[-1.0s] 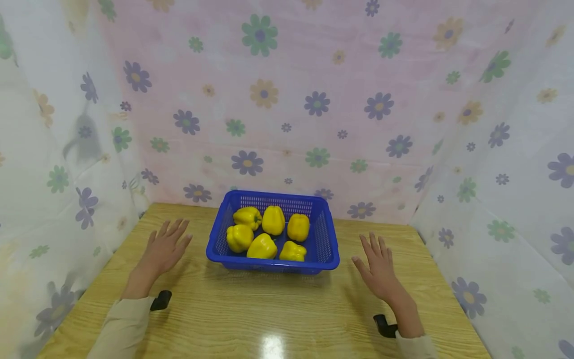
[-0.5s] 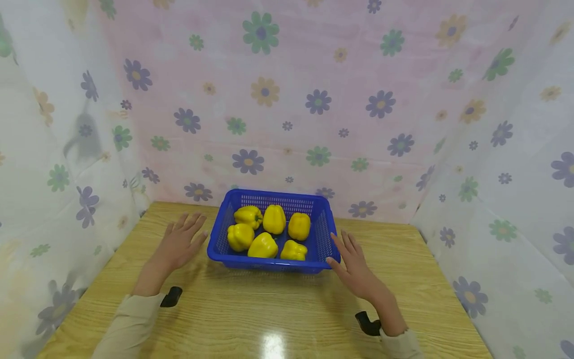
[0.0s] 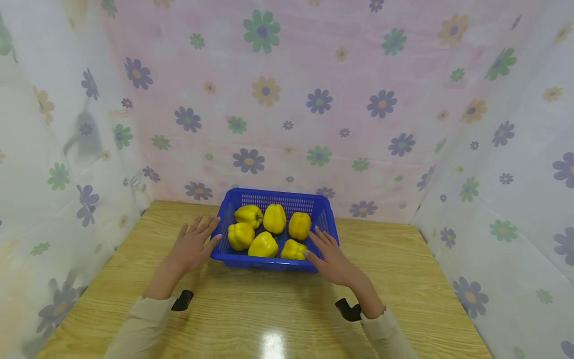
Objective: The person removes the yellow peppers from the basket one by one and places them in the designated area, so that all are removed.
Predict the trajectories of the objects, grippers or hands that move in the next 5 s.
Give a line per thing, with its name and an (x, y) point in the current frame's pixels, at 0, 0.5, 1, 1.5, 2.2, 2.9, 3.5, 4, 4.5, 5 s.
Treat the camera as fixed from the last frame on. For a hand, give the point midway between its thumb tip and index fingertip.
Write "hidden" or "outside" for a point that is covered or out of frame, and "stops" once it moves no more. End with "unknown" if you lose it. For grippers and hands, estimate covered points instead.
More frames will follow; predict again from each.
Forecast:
yellow bell pepper: (293, 250) (293, 250) (293, 250) (293, 250) (298, 251) (303, 252) (302, 251) (303, 250) (303, 244) (301, 236)
right hand: (312, 242) (306, 233) (300, 232) (292, 239) (297, 246) (303, 247) (303, 246) (303, 247) (303, 239) (302, 231)

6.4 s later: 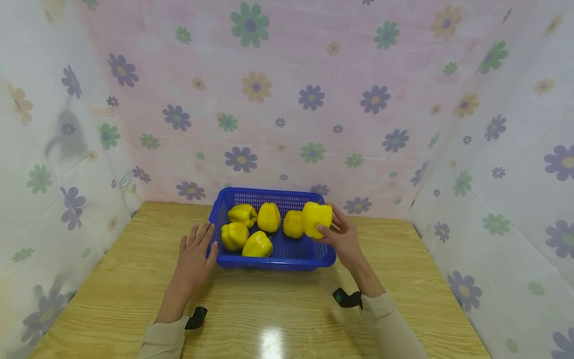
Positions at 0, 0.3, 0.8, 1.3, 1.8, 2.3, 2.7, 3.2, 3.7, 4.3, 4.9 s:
yellow bell pepper: (317, 220) (324, 220) (339, 221) (345, 223) (340, 230) (338, 224) stops
right hand: (329, 215) (336, 216) (351, 218) (357, 219) (346, 224) (344, 219) (343, 218) (344, 218) (347, 218) (351, 214) (348, 198)

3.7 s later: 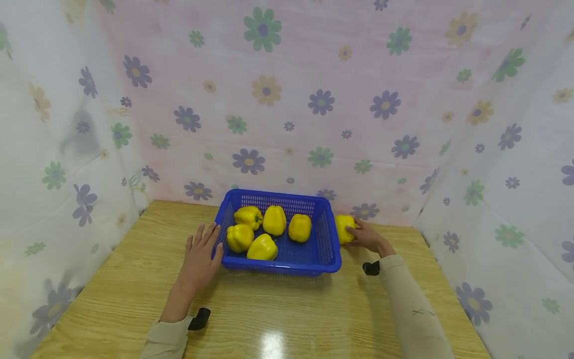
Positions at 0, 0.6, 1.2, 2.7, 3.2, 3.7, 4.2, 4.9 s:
yellow bell pepper: (300, 228) (300, 228) (300, 228) (299, 229) (298, 236) (295, 242) (296, 242) (298, 239)
right hand: (353, 224) (358, 220) (355, 204) (306, 217) (304, 233) (300, 233) (297, 240) (300, 235)

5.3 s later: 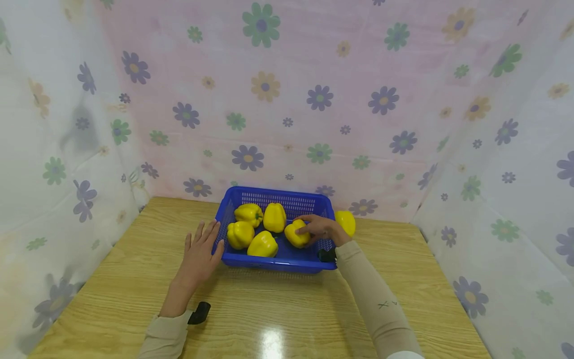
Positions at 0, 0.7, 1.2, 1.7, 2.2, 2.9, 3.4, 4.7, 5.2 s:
yellow bell pepper: (298, 233) (298, 233) (299, 228) (297, 221) (301, 217) (310, 221) (326, 223) (367, 241) (371, 239)
right hand: (300, 228) (300, 228) (301, 222) (301, 215) (305, 209) (317, 213) (334, 216) (380, 234) (382, 232)

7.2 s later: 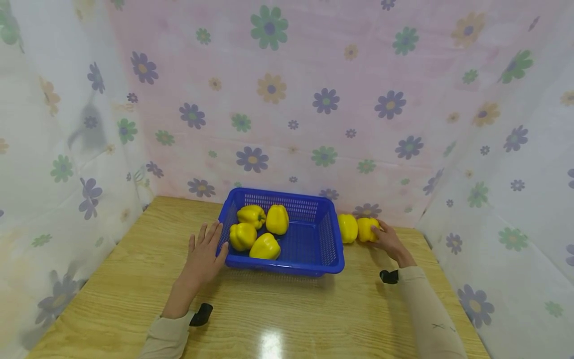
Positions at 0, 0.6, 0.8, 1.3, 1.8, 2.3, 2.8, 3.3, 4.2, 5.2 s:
yellow bell pepper: (265, 247) (265, 247) (265, 247) (265, 247) (265, 247) (265, 247) (265, 247) (265, 247) (263, 247) (290, 249)
right hand: (379, 223) (375, 222) (378, 222) (383, 219) (373, 207) (338, 222) (301, 239) (283, 241) (269, 243) (292, 242)

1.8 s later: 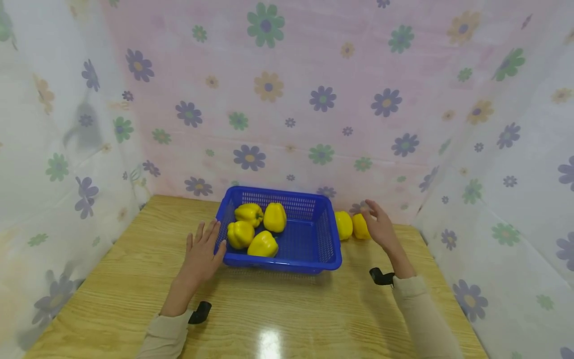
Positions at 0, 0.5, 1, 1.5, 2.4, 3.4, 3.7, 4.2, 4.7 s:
yellow bell pepper: (263, 245) (263, 245) (263, 245) (263, 245) (261, 245) (288, 247) stops
right hand: (369, 204) (336, 219) (299, 236) (281, 238) (267, 240) (290, 239) (285, 244) stops

